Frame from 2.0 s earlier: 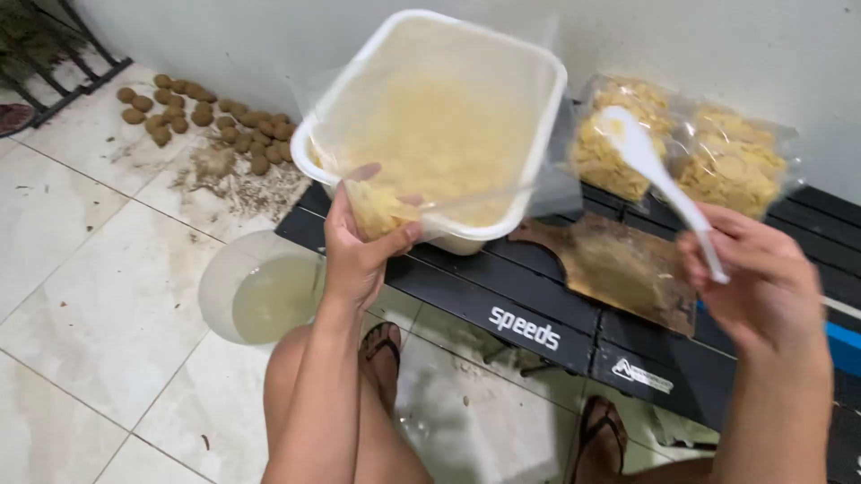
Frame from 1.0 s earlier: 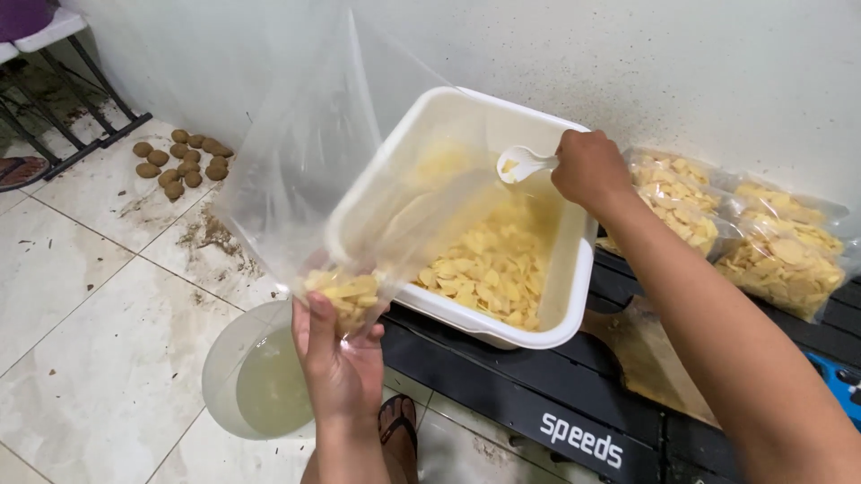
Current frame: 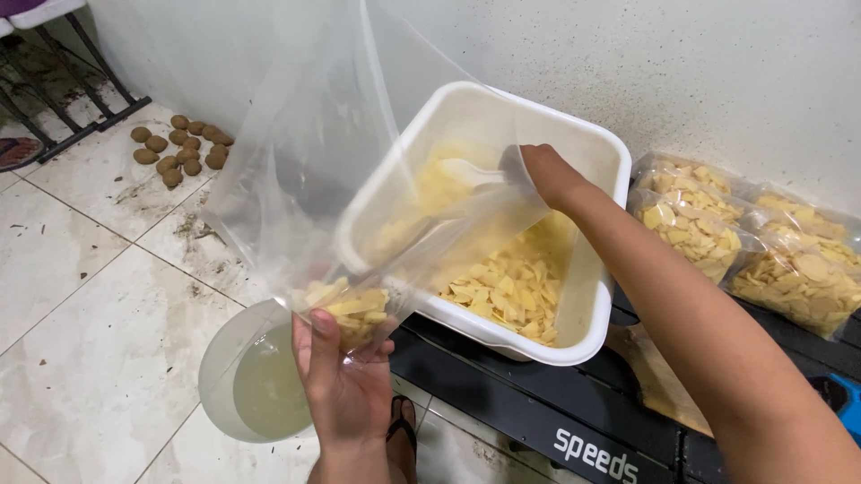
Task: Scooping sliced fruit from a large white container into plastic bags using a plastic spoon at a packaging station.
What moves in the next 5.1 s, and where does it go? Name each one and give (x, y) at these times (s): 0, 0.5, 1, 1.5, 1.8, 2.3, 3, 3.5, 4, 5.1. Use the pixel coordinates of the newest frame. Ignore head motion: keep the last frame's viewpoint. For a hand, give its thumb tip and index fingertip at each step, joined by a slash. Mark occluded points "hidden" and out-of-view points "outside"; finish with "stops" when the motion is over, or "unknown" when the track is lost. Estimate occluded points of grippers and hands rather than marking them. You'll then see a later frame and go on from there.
clear plastic bag with fruit slices: (361, 181) (364, 185) (368, 185) (371, 185) (373, 185) (382, 191) (384, 191) (392, 193) (395, 196) (399, 198)
white plastic spoon: (487, 175) (461, 209) (449, 226) (476, 223) (509, 228) (527, 255) (525, 284) (545, 301) (520, 290) (542, 300)
left hand: (316, 317)/(323, 279) (316, 317)/(325, 275) (322, 315)/(338, 288) (326, 314)/(339, 280) (323, 314)/(340, 279) (334, 313)/(344, 280) (328, 321)/(351, 275) (292, 336)/(358, 263) (325, 313)/(365, 266) (330, 307)/(365, 265)
right hand: (516, 158)/(509, 173) (484, 226)/(479, 211) (479, 237)/(468, 221) (505, 216)/(506, 228) (560, 220)/(539, 220) (578, 233)/(580, 238) (567, 274)/(550, 273) (594, 301)/(580, 292) (556, 286)/(546, 283) (592, 298)/(583, 291)

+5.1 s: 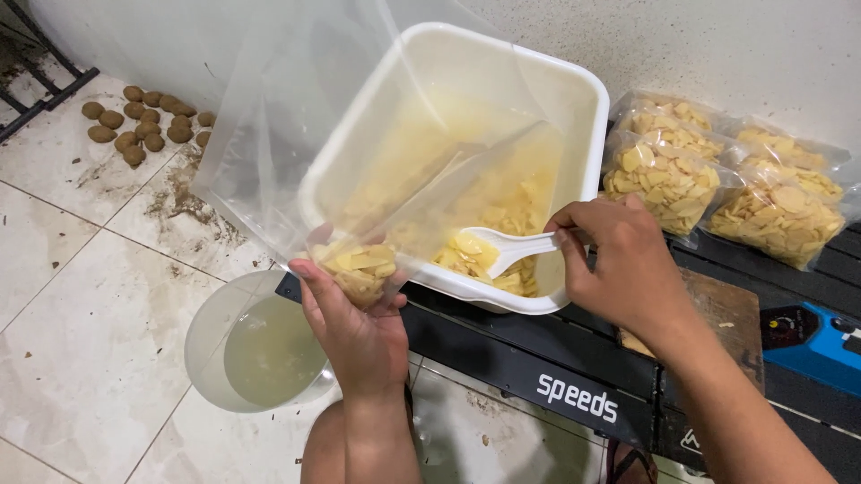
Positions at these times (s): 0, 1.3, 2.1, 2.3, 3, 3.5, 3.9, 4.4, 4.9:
clear plastic bag with fruit slices: (357, 148) (336, 147) (291, 147) (288, 148) (312, 151) (316, 150) (322, 150) (325, 147) (329, 148)
white plastic spoon: (519, 246) (463, 195) (441, 185) (461, 183) (481, 249) (470, 258) stops
left hand: (291, 270)/(330, 225) (275, 276)/(321, 230) (248, 278)/(289, 226) (249, 279)/(289, 224) (269, 271)/(313, 224) (275, 271)/(313, 222) (280, 271)/(316, 222) stops
right hand: (570, 239)/(561, 233) (496, 193)/(498, 193) (478, 178)/(473, 187) (500, 173)/(493, 183) (528, 239)/(518, 249) (516, 269)/(514, 281) (512, 273)/(513, 286) (514, 271)/(519, 290) (526, 273)/(519, 282)

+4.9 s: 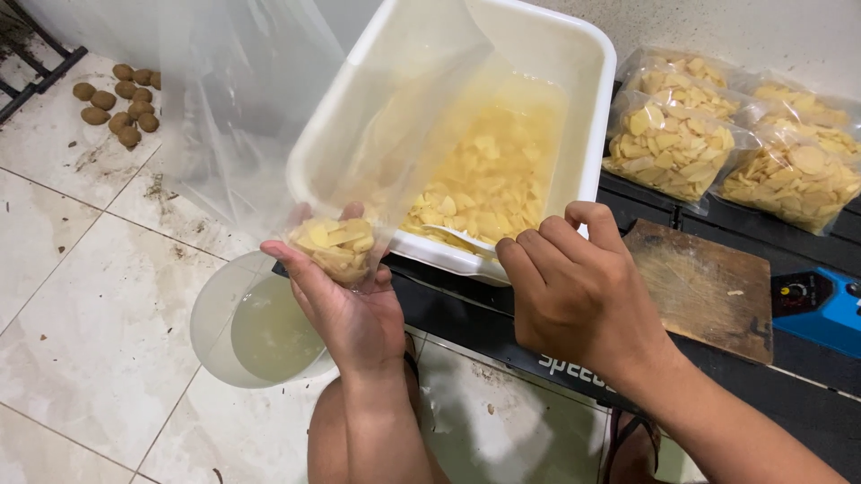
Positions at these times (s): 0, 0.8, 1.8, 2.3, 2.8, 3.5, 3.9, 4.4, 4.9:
clear plastic bag with fruit slices: (309, 124) (318, 122) (321, 133) (271, 142) (278, 143) (235, 156) (235, 152) stops
white plastic spoon: (471, 239) (491, 215) (471, 210) (466, 153) (406, 155) (411, 161) (412, 159) (394, 173) (392, 182)
left hand: (267, 255)/(308, 202) (268, 256)/(308, 205) (271, 257)/(309, 214) (234, 263)/(285, 226) (221, 262)/(276, 222) (194, 276)/(243, 218) (196, 270)/(244, 213) stops
right hand: (524, 251)/(516, 262) (544, 206)/(537, 205) (510, 199)/(501, 205) (513, 146)/(503, 154) (443, 148)/(447, 144) (461, 150)/(448, 163) (456, 144)/(448, 152) (430, 155)/(427, 160) (424, 166)/(418, 170)

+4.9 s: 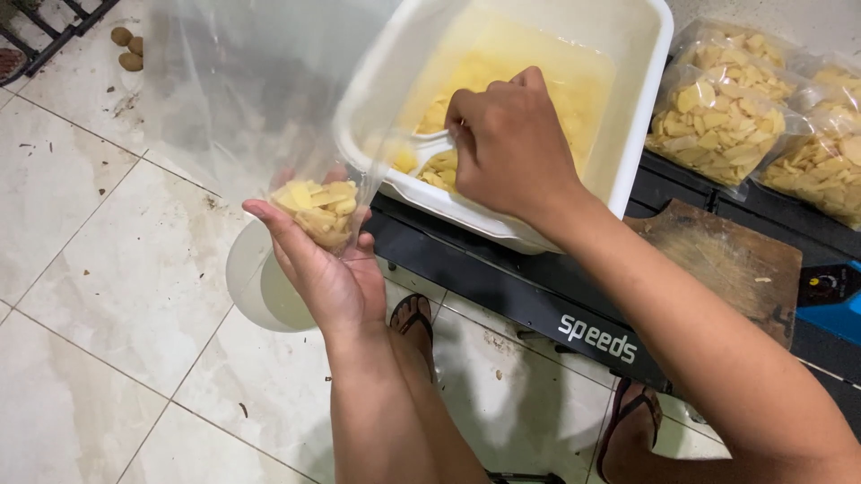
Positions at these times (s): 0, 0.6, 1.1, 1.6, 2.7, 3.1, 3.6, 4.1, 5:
clear plastic bag with fruit slices: (285, 97) (280, 93) (310, 90) (318, 91) (397, 115) (609, 246) (762, 291) (844, 291) outside
white plastic spoon: (430, 142) (486, 130) (490, 185) (477, 191) (651, 151) outside outside outside (856, 351)
left hand: (248, 214)/(287, 167) (241, 219)/(281, 168) (265, 213)/(306, 164) (273, 209)/(322, 169) (329, 216)/(348, 170) (486, 267)/(506, 224) (667, 324)/(641, 278) (723, 338)/(684, 274) (754, 379)/(720, 299)
right hand: (465, 128)/(458, 132) (535, 114)/(529, 123) (539, 179)/(532, 195) (535, 205)/(524, 220) (717, 176)/(703, 151) outside outside outside outside

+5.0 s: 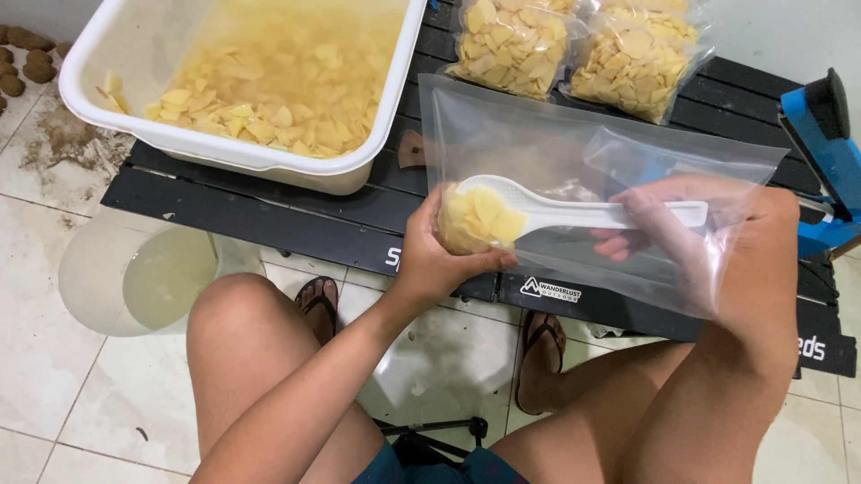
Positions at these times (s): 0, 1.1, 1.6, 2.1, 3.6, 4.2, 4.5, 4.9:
clear plastic bag with fruit slices: (585, 191) (573, 189) (569, 188) (571, 183) (565, 188) (572, 192) (574, 196) (578, 198)
white plastic spoon: (565, 212) (584, 212) (585, 208) (589, 202) (590, 206) (592, 191) (577, 191) (565, 208)
left hand: (511, 263)/(485, 201) (502, 256)/(480, 199) (503, 259)/(478, 195) (502, 253)/(462, 182) (499, 249)/(483, 198) (504, 254)/(482, 177) (502, 253)/(482, 185) (500, 254)/(480, 186)
right hand: (630, 206)/(623, 209) (656, 214)/(656, 208) (658, 208)/(659, 205) (662, 201)/(662, 201) (662, 208)/(666, 204) (654, 200)/(664, 199) (637, 210)/(637, 195) (632, 221)/(628, 203)

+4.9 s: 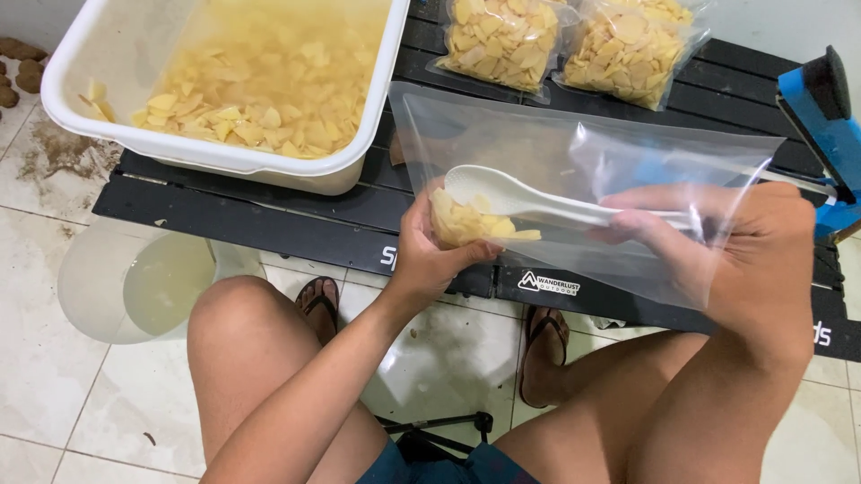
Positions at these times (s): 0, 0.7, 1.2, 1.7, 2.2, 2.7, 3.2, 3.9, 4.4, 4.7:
clear plastic bag with fruit slices: (570, 194) (569, 194) (564, 188) (563, 188) (563, 185) (562, 183) (554, 175) (562, 188) (553, 181) (557, 183)
white plastic spoon: (554, 204) (553, 201) (567, 201) (576, 196) (574, 200) (566, 206) (650, 206) (610, 227) (593, 240) (607, 234)
left hand: (493, 252)/(471, 184) (492, 252)/(472, 184) (495, 250)/(470, 180) (492, 248)/(471, 182) (492, 249)/(470, 187) (489, 250)/(469, 187) (483, 240)/(461, 181) (478, 237)/(468, 185) (465, 228)/(462, 184) (465, 231)/(462, 183)
right hand: (624, 215)/(618, 197) (624, 220)/(621, 194) (638, 221)/(641, 194) (655, 212)/(654, 185) (653, 217)/(650, 191) (641, 221)/(641, 196) (739, 220)/(741, 199) (685, 235)/(685, 214) (669, 244)/(669, 226) (692, 241)/(690, 221)

